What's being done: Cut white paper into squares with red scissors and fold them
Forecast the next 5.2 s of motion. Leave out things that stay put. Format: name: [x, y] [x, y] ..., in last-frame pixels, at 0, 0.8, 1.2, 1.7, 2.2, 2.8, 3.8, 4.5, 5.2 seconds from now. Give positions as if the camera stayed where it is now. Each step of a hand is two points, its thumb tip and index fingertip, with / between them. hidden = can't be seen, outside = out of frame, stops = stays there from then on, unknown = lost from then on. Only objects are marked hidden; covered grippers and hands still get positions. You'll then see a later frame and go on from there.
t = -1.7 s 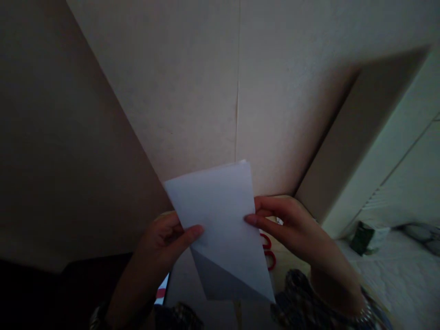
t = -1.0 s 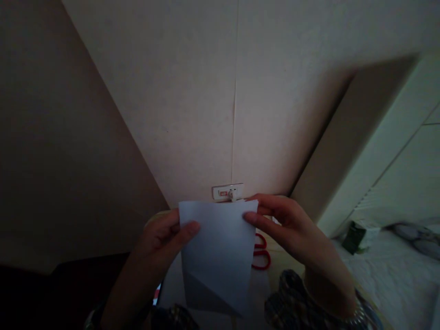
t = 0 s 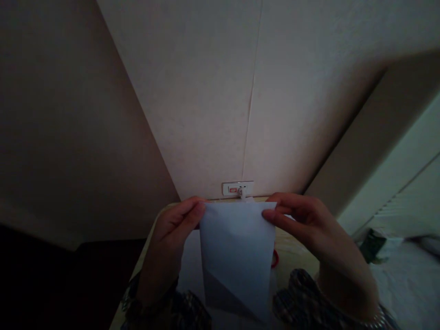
creased white paper sheet: [237, 258] [259, 218] [260, 213] [275, 189] [254, 185] [194, 193] [227, 225] [236, 219] [233, 222]
left hand: [205, 201]/[213, 211] [225, 220]/[219, 223] [223, 220]/[219, 224] [225, 222]/[218, 208] [267, 243]/[236, 178] [197, 195]/[191, 188] [219, 203]/[217, 204] [226, 205]/[226, 209] [219, 201]/[224, 205]
right hand: [258, 213]/[270, 223] [296, 180]/[304, 190] [305, 179]/[312, 186] [326, 177]/[335, 189] [281, 189]/[277, 188] [252, 195]/[252, 181] [247, 204]/[258, 213] [240, 204]/[241, 197] [240, 201]/[238, 199]

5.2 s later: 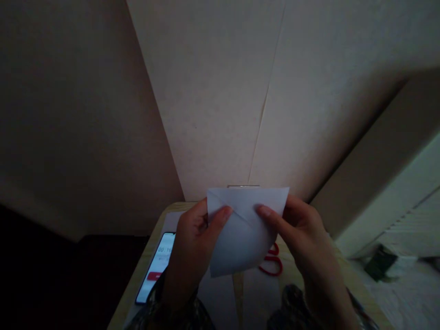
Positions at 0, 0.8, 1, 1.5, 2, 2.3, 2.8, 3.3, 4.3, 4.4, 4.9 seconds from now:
creased white paper sheet: [244, 227] [246, 255] [243, 246] [241, 249] [243, 225] [249, 227] [250, 206] [243, 192] [241, 193] [239, 207] [238, 235]
left hand: [231, 206]/[235, 210] [219, 203]/[220, 213] [221, 208]/[221, 215] [216, 203]/[216, 208] [235, 207]/[231, 210] [240, 209]/[234, 214] [223, 208]/[235, 206] [193, 207]/[219, 185] [199, 194]/[204, 174] [211, 198]/[217, 206] [214, 202]/[218, 213]
right hand: [252, 207]/[250, 205] [272, 200]/[269, 199] [270, 202]/[278, 209] [252, 214]/[252, 212] [261, 209]/[263, 216] [263, 205]/[261, 204] [269, 206]/[280, 176] [277, 210]/[272, 198] [266, 207]/[275, 210] [256, 214]/[257, 208] [244, 221]/[246, 216]

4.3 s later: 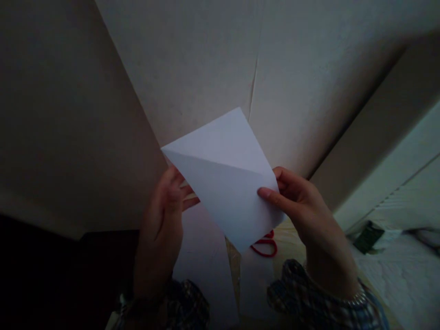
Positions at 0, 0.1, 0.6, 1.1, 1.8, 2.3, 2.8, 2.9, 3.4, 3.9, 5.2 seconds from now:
creased white paper sheet: [229, 179] [227, 192] [227, 220] [228, 235] [224, 231] [223, 226] [231, 235] [230, 233] [228, 224] [224, 233] [226, 204]
left hand: [181, 181]/[188, 160] [196, 185]/[204, 193] [199, 189]/[205, 200] [209, 196]/[212, 214] [198, 190]/[204, 212] [192, 189]/[195, 219] [200, 197]/[205, 219] [200, 198]/[208, 214] [192, 195]/[204, 205] [183, 182]/[194, 191] [208, 189]/[208, 181]
right hand: [255, 190]/[264, 193] [245, 199]/[247, 193] [233, 207]/[236, 201] [240, 201]/[263, 207] [232, 205]/[233, 193] [232, 202]/[238, 199] [251, 185]/[256, 194] [257, 183]/[257, 195] [257, 182]/[269, 200] [243, 190]/[244, 211] [240, 195]/[241, 212]

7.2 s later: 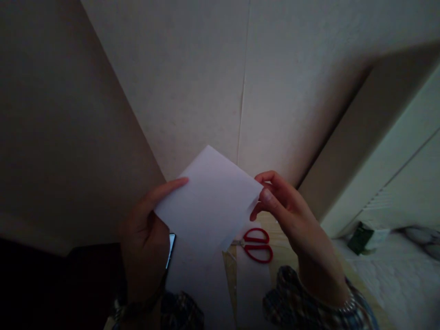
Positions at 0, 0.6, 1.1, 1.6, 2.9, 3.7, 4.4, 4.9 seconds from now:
creased white paper sheet: [208, 200] [218, 198] [220, 225] [208, 220] [215, 228] [210, 232] [218, 224] [218, 229]
left hand: [171, 210]/[182, 187] [172, 216]/[205, 189] [199, 243]/[188, 172] [204, 199]/[195, 205] [197, 199]/[200, 205] [199, 208]/[209, 213] [209, 212]/[214, 220] [207, 211]/[212, 216]
right hand: [257, 187]/[254, 192] [252, 188]/[255, 192] [243, 204]/[244, 211] [225, 206]/[234, 198] [239, 197]/[240, 207] [233, 207]/[242, 224] [226, 213]/[227, 219] [231, 208]/[234, 219]

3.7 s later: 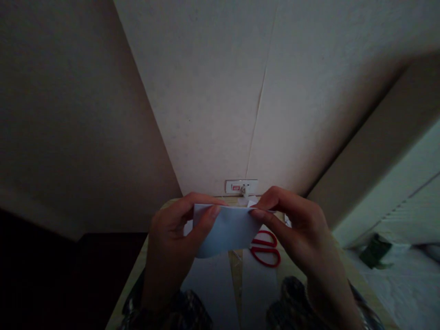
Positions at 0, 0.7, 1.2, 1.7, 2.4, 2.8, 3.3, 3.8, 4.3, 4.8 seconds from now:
creased white paper sheet: [225, 229] [234, 221] [234, 227] [245, 222] [250, 217] [252, 215] [234, 229] [236, 232] [240, 234] [240, 233]
left hand: [215, 204]/[226, 210] [224, 209]/[231, 218] [223, 207]/[230, 213] [237, 209]/[243, 216] [208, 214]/[194, 200] [217, 200]/[219, 188] [224, 215]/[227, 215] [228, 219]/[233, 223] [232, 221]/[239, 228] [225, 220]/[233, 227]
right hand: [250, 206]/[259, 224] [242, 211]/[243, 217] [247, 207]/[251, 218] [255, 211]/[256, 218] unknown

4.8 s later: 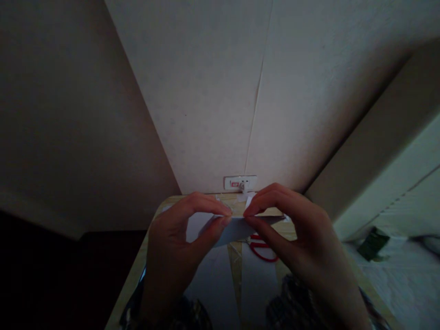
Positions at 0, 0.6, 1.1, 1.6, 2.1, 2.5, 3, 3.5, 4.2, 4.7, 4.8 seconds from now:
creased white paper sheet: [237, 229] [237, 234] [235, 232] [236, 234] [228, 234] [216, 231] stops
left hand: [222, 216]/[230, 223] [228, 218]/[234, 226] [224, 217]/[230, 224] [228, 218]/[234, 226] [219, 217]/[222, 226] [206, 211]/[209, 219] [201, 208]/[202, 217] [201, 209]/[204, 217] [202, 208]/[204, 215] stops
right hand: [249, 213]/[249, 225] [240, 219]/[242, 230] [243, 215]/[245, 225] [235, 218]/[242, 228] [245, 213]/[251, 226] [250, 210]/[254, 221] [253, 205]/[257, 215] [257, 206]/[261, 216] [260, 206]/[265, 218] [257, 206]/[259, 215] [252, 207]/[255, 213]

